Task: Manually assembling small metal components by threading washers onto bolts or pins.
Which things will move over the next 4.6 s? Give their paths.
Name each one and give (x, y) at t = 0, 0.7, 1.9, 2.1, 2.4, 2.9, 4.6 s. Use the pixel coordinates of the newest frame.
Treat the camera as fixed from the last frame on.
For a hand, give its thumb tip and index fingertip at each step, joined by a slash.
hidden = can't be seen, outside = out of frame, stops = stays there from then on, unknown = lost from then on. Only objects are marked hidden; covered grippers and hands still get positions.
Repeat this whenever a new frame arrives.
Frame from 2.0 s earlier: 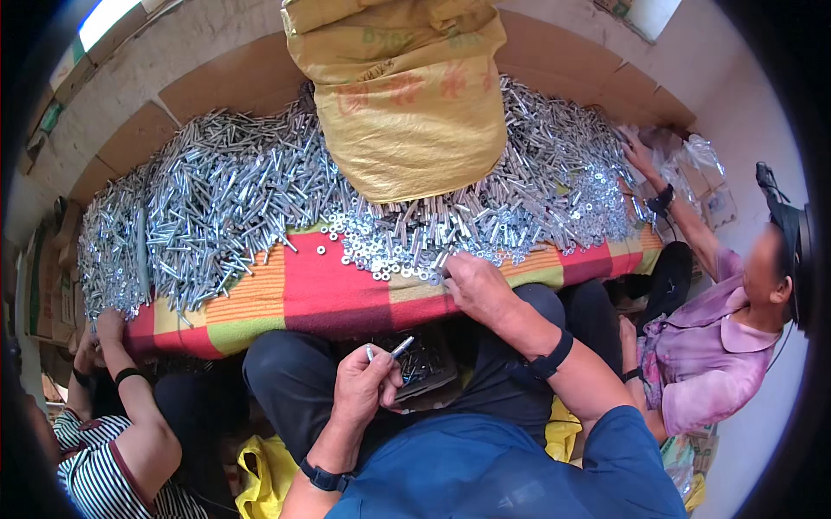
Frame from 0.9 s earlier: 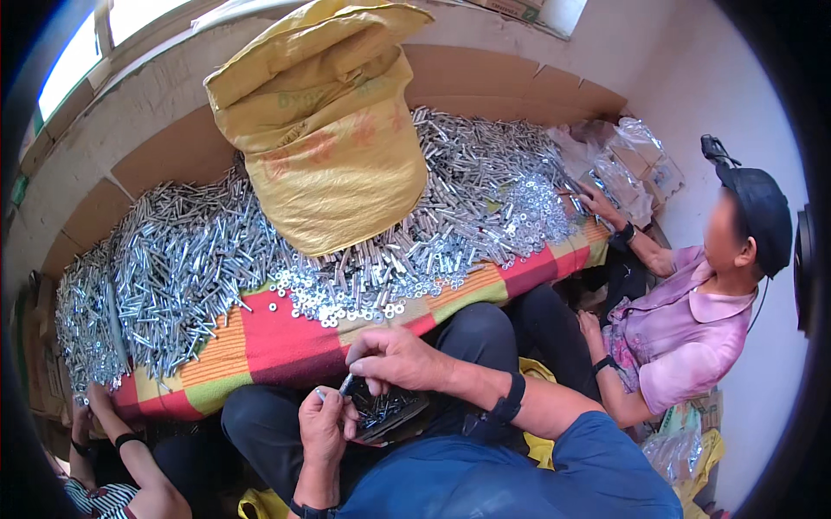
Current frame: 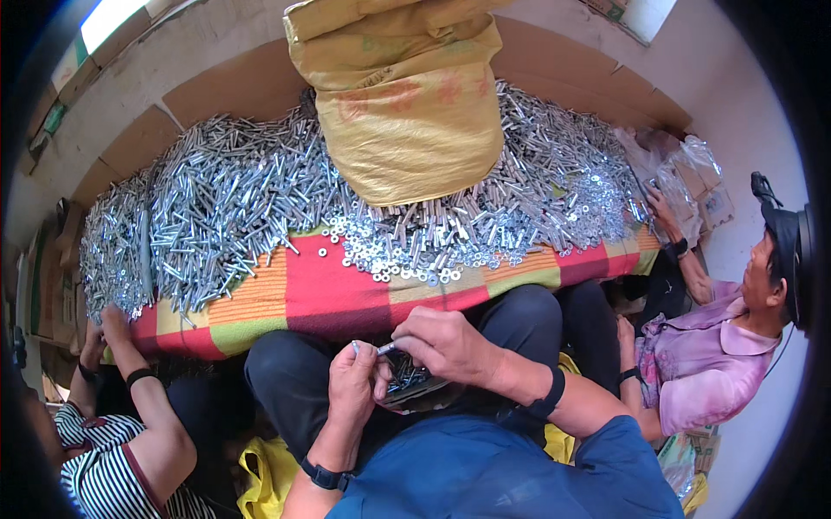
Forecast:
silver bolt: (356, 348) (352, 347) (359, 347) (359, 347) (359, 349) (367, 349) (400, 358)
left hand: (367, 344)/(379, 358) (362, 341)/(376, 354) (371, 343)/(379, 356) (373, 343)/(380, 357) (374, 345)/(379, 358) (377, 345)/(388, 360) (406, 363)/(412, 368)
right hand: (406, 337)/(402, 335) (393, 292)/(395, 281) (403, 342)/(409, 345) (403, 342)/(409, 335) (412, 366)/(411, 348) (437, 281)/(449, 263) (416, 346)/(409, 337)

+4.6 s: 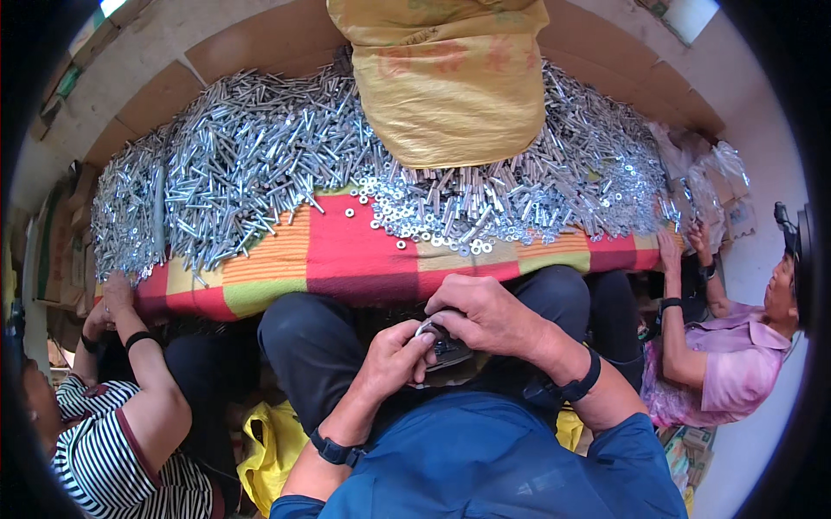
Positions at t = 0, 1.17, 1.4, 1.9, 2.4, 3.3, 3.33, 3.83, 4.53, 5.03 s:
silver bolt: (423, 330) (432, 325) (430, 324) (428, 323) (422, 316) (407, 313) (406, 314) (391, 306) (395, 306) (402, 310)
small metal washer: hidden hidden hidden hidden (472, 250) (420, 306) (418, 306) (400, 299) (405, 298) (413, 305)
left hand: (428, 336)/(434, 342) (414, 325)/(424, 344) (411, 323)/(422, 343) (410, 322)/(419, 341) (401, 318)/(415, 336) (385, 315)/(405, 330) (383, 314)/(403, 330) (368, 308)/(388, 324) (372, 308)/(392, 324) (381, 311)/(398, 328)
right hand: (442, 317)/(436, 308) (489, 248)/(491, 248) (495, 239)/(497, 238) (491, 247)/(496, 245) (477, 256)/(474, 248) (428, 299)/(424, 300) (426, 302)/(423, 301) (396, 260)/(404, 250) (415, 295)/(405, 289) (423, 305)/(413, 292)

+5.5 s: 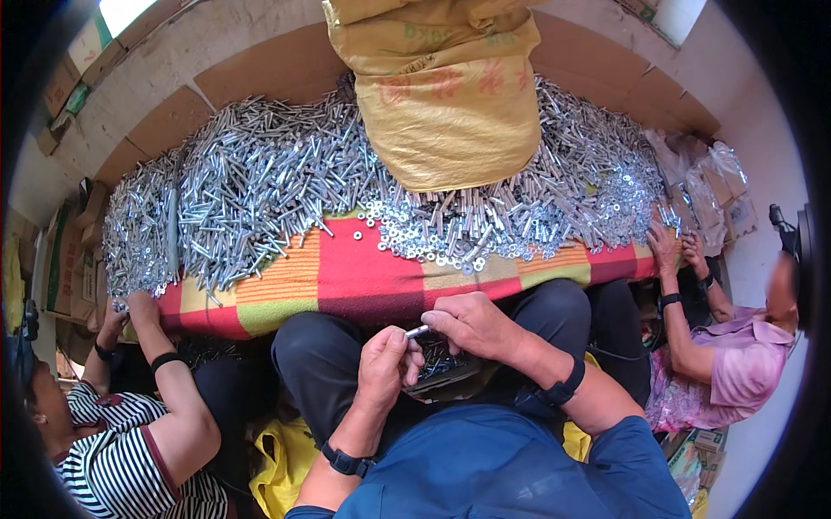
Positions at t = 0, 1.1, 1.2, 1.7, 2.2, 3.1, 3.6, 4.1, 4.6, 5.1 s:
silver bolt: (415, 332) (430, 340) (436, 341) hidden hidden hidden hidden hidden hidden hidden
bunch of silver bolts: hidden hidden hidden hidden hidden hidden hidden hidden (338, 180) (342, 198)
left hand: (398, 330)/(412, 346) (417, 341)/(424, 354) (421, 345)/(428, 358) (377, 340)/(382, 338) (334, 302)/(339, 307) (325, 312)/(334, 307) (325, 322)/(335, 314) (321, 327)/(332, 318) (320, 326)/(330, 317) (327, 317)/(339, 310)
right hand: (429, 322)/(434, 328) (447, 337)/(451, 343) (448, 335)/(453, 346) (454, 323)/(460, 343) (447, 337)/(453, 341) (381, 254)/(386, 235) (337, 204)/(342, 176) (324, 195)/(331, 177) (331, 182)/(335, 173) (347, 198)/(351, 194)

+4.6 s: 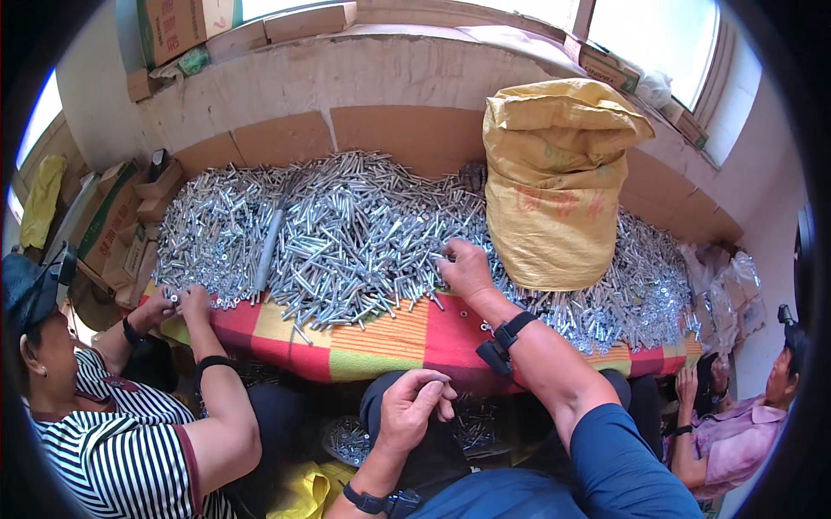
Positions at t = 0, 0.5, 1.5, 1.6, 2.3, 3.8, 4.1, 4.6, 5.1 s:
bunch of silver bolts: (448, 258) (454, 276) (470, 394) (472, 395) (516, 425) (507, 429) (516, 430) (509, 417) (497, 409)
left hand: (437, 384)/(446, 378) (443, 378)/(451, 373) (470, 383)/(486, 378) (472, 384)/(488, 380) (522, 420)/(519, 425) (518, 429)/(520, 431) (517, 433)/(517, 440) (499, 406)/(509, 413) (505, 411)/(503, 413)
right hand: (442, 258)/(446, 251) (459, 278)/(462, 274) (493, 408)/(488, 401) (495, 411)/(489, 404) (550, 413)/(546, 400) (524, 425)/(523, 417) (537, 417)/(539, 411) (524, 427)/(529, 421) (565, 336)/(565, 329)

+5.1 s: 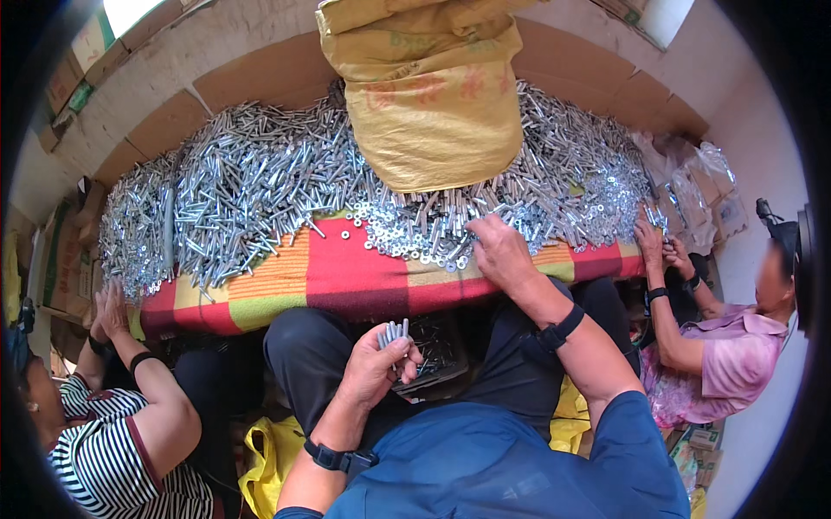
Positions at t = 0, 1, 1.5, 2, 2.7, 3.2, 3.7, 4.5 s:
metal sleeve tube: hidden hidden hidden hidden (460, 258) (426, 328) (412, 342) (405, 328)
left hand: (402, 338)/(405, 340) (405, 340)/(412, 342) (404, 338)/(411, 340) (406, 339)/(412, 341) (407, 338)/(410, 341) (414, 345)/(415, 346) (400, 332)/(405, 347) (390, 327)/(396, 342)
right hand: (477, 241)/(475, 233) (478, 242)/(478, 234) (480, 244)/(477, 235) (479, 244)/(481, 237) (476, 256)/(477, 248) (438, 319)/(436, 318) (419, 339)/(416, 339) (496, 229)/(500, 227)

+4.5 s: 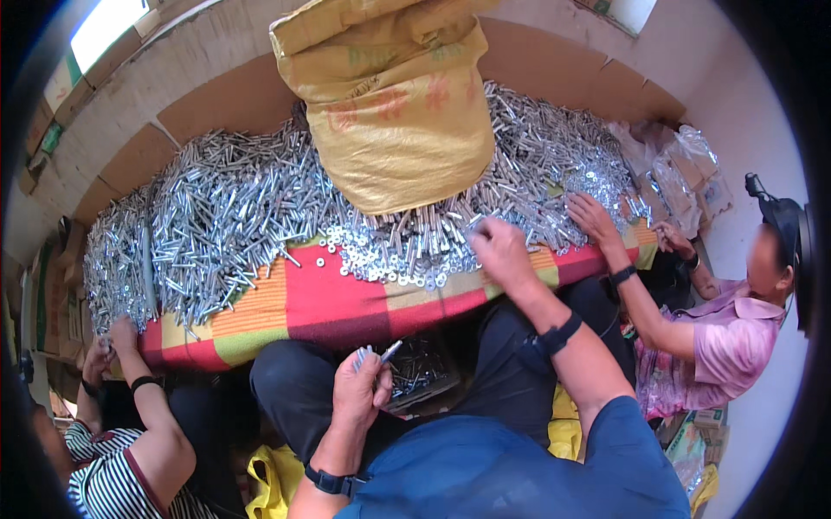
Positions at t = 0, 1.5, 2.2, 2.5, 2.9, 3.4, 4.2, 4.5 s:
right hand: (475, 240)/(478, 237) (446, 284)/(447, 280) (395, 339)/(392, 339) (395, 338)/(393, 338) (385, 305)/(386, 296) (390, 294)/(397, 287) (396, 345)/(392, 340) (396, 347)/(396, 343)

